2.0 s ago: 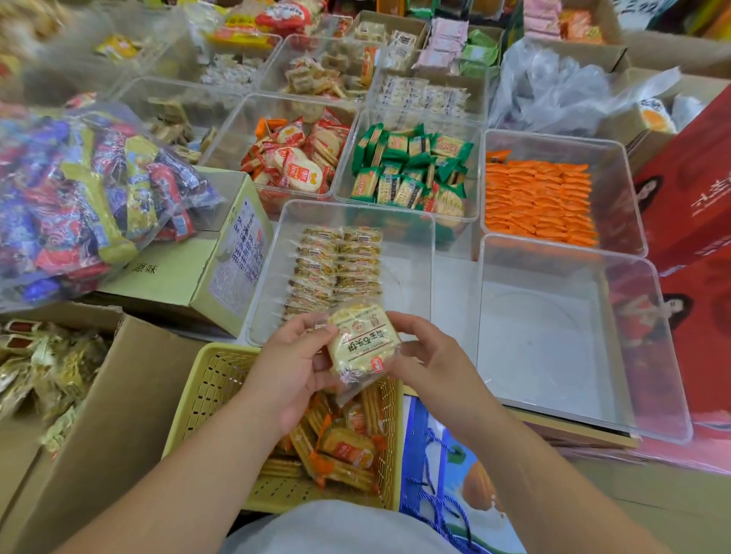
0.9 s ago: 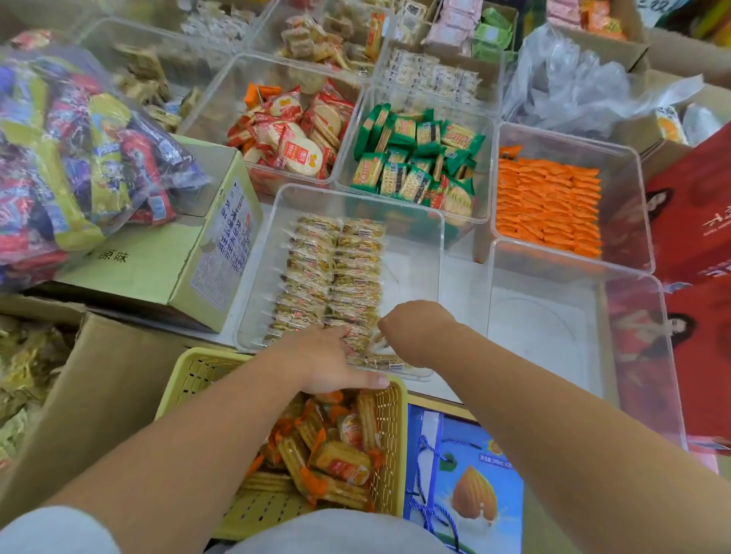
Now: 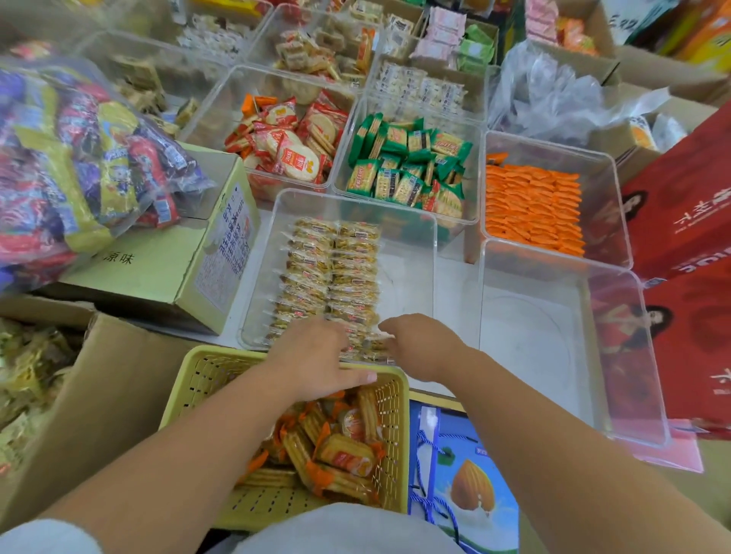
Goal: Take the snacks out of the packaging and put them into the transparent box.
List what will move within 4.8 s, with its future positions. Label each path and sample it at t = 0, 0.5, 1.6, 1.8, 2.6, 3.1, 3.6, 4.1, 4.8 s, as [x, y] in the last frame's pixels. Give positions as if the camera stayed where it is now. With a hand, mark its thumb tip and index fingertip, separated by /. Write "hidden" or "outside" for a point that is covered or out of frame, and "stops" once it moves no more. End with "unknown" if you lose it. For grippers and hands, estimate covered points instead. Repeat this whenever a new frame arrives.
pale yellow wrapped cracker packet: hidden hidden outside outside outside outside outside outside [551, 487]
pale yellow wrapped cracker packet: hidden hidden [43, 467] [36, 474] outside outside outside [20, 537] [362, 435]
left hand: [379, 377]/[342, 351] [119, 512]/[108, 474] [47, 456]/[40, 438] [45, 456]/[52, 445] outside outside outside [9, 540]/[59, 450] [381, 424]/[359, 392]
right hand: [393, 340]/[390, 339] [147, 457]/[141, 422] outside outside [11, 413]/[35, 369] [79, 416]/[87, 393] outside [181, 494]/[143, 468] [489, 445]/[529, 407]

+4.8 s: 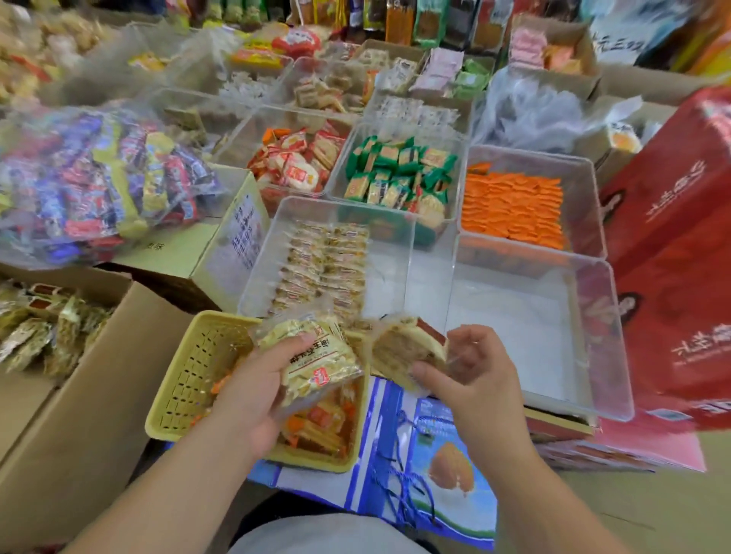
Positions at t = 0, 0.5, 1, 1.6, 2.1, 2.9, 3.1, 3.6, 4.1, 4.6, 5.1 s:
pale yellow wrapped cracker packet: [405, 352] [371, 262] [358, 295] [356, 309] [359, 308] [364, 307] stops
pale yellow wrapped cracker packet: [311, 359] [289, 294] [283, 291] [286, 292] [287, 292] [350, 282] [373, 280] [366, 297] [368, 311] hidden hidden
pale yellow wrapped cracker packet: hidden hidden hidden hidden hidden [298, 278] [294, 275] [289, 274] [313, 255] [334, 275] [356, 250]
left hand: [319, 342]/[316, 333] [293, 267]/[277, 275] [279, 266]/[275, 274] [291, 274]/[283, 276] [290, 276]/[277, 274] [284, 264]/[307, 270] [278, 267]/[295, 269] [273, 271]/[295, 277] [300, 281]/[293, 267] [340, 301]/[317, 274] [361, 282]/[351, 272]
right hand: [411, 369]/[443, 338] [381, 285]/[382, 265] [384, 293]/[380, 299] [386, 315]/[384, 316] [343, 291]/[338, 261] [362, 297]/[353, 267] [381, 277]/[371, 266] [383, 292]/[380, 295] [382, 306]/[375, 307] [366, 296]/[375, 300] [355, 251]/[354, 256]

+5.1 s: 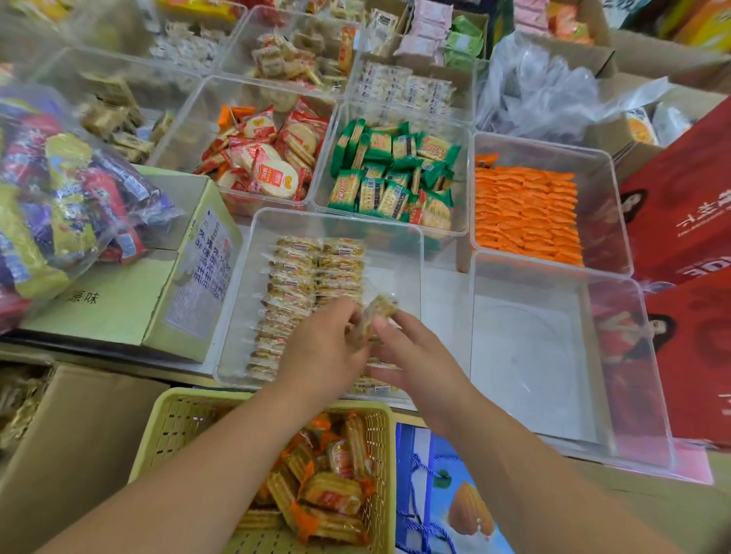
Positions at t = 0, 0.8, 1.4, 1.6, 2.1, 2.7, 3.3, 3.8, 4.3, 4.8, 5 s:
pale yellow wrapped cracker packet: hidden hidden hidden hidden hidden hidden hidden hidden outside outside [275, 550]
pale yellow wrapped cracker packet: hidden hidden hidden hidden hidden outside outside outside outside outside [210, 536]
left hand: [374, 340]/[363, 333] [303, 354]/[227, 299] [306, 352]/[233, 296] [299, 350]/[230, 296] [213, 523]/[173, 471] outside [16, 457]/outside outside outside outside/[83, 502] [203, 537]/[246, 481]
right hand: [373, 318]/[365, 312] [394, 300]/[383, 306] [387, 325]/[378, 322] [376, 330]/[378, 326] [269, 436]/[266, 406] outside outside outside outside outside/[136, 477] outside/[291, 491]

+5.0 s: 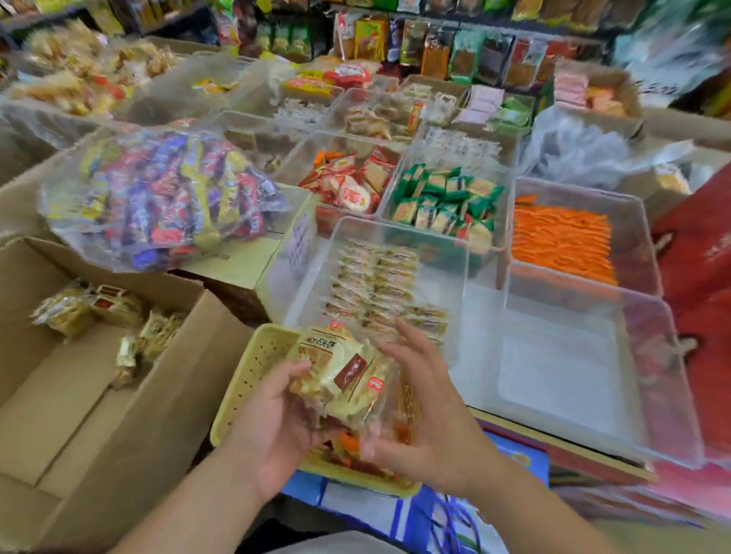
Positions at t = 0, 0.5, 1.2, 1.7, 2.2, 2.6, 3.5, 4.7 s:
pale yellow wrapped cracker packet: [356, 377] [433, 343] [431, 265] [424, 293] [420, 297] [422, 294] [430, 286] [430, 286]
pale yellow wrapped cracker packet: hidden hidden [387, 312] [387, 304] [388, 302] [386, 308] [435, 254] [425, 268]
pale yellow wrapped cracker packet: [320, 356] [398, 317] [366, 284] [364, 277] [365, 275] [366, 278] [387, 296] [377, 282]
left hand: [314, 361]/[335, 350] [391, 322]/[401, 321] [361, 291]/[360, 293] [361, 291]/[361, 279] [365, 286]/[363, 276] [361, 287]/[364, 280] [369, 294]/[375, 292] [350, 279]/[362, 285]
right hand: [354, 447]/[372, 337] [426, 383]/[441, 358] [445, 274]/[439, 265] [441, 291]/[435, 292] [443, 302]/[438, 305] [426, 287]/[429, 289] [455, 265]/[448, 248] [418, 289]/[410, 267]

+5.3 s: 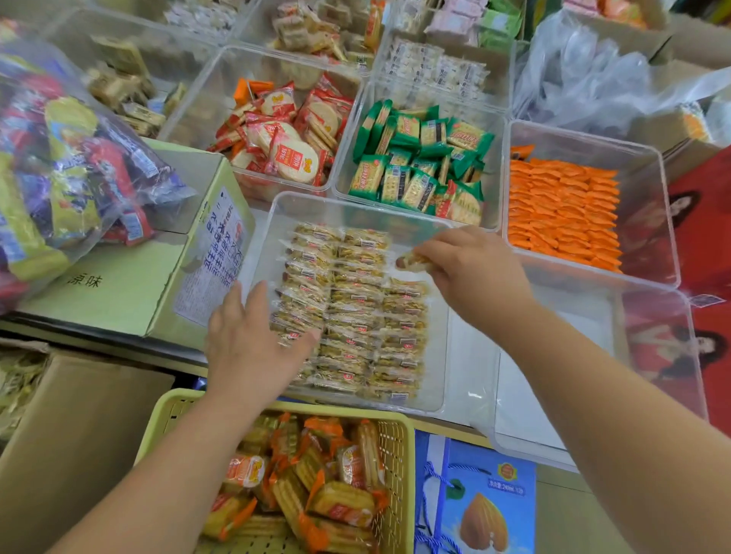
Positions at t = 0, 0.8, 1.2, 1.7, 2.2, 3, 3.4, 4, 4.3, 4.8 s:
pale yellow wrapped cracker packet: [416, 263] [395, 286] [406, 276] stops
pale yellow wrapped cracker packet: hidden hidden hidden hidden outside outside outside outside [362, 490] [421, 262]
pale yellow wrapped cracker packet: hidden hidden hidden hidden hidden outside outside outside [287, 469] [313, 328]
left hand: [319, 328]/[262, 281] [323, 340]/[242, 282] [309, 336]/[255, 287] outside outside outside outside [162, 545]/[229, 509] [275, 447]/[279, 426] [306, 318]/[292, 300]
right hand: [436, 261]/[419, 252] [411, 290]/[403, 287] [372, 327]/[375, 291] [38, 548]/[36, 477] outside outside outside outside [398, 512]/[366, 473] [444, 268]/[436, 253]

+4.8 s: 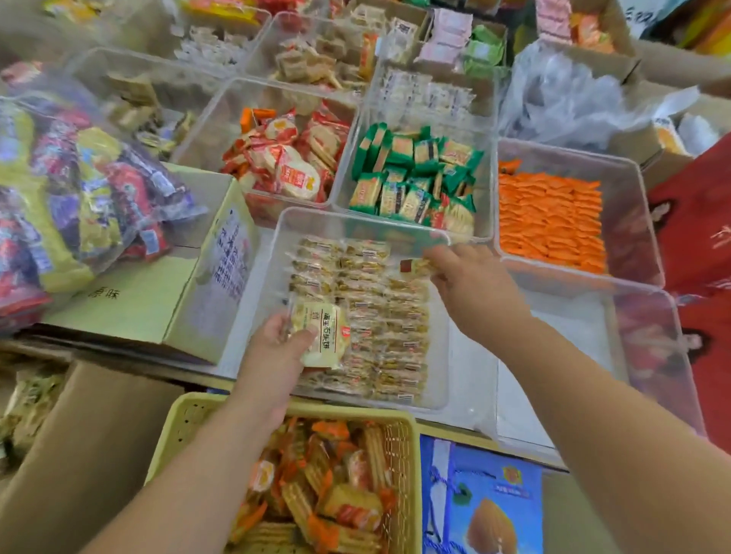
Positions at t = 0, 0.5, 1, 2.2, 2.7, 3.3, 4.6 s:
pale yellow wrapped cracker packet: [418, 267] [396, 259] [397, 272] hidden hidden hidden [405, 274]
pale yellow wrapped cracker packet: [319, 332] [319, 339] [317, 340] [392, 264] [397, 254] [402, 258] [402, 258]
left hand: [313, 323]/[298, 308] [307, 329]/[306, 311] [306, 330]/[304, 311] [325, 300]/[304, 288] [317, 338]/[271, 290] [317, 336]/[265, 288] [315, 347]/[276, 296]
right hand: [440, 272]/[432, 259] [411, 256]/[410, 257] [414, 275]/[408, 277] [414, 274]/[404, 255] [418, 249]/[404, 244] [372, 282]/[407, 245] [365, 317]/[388, 280]

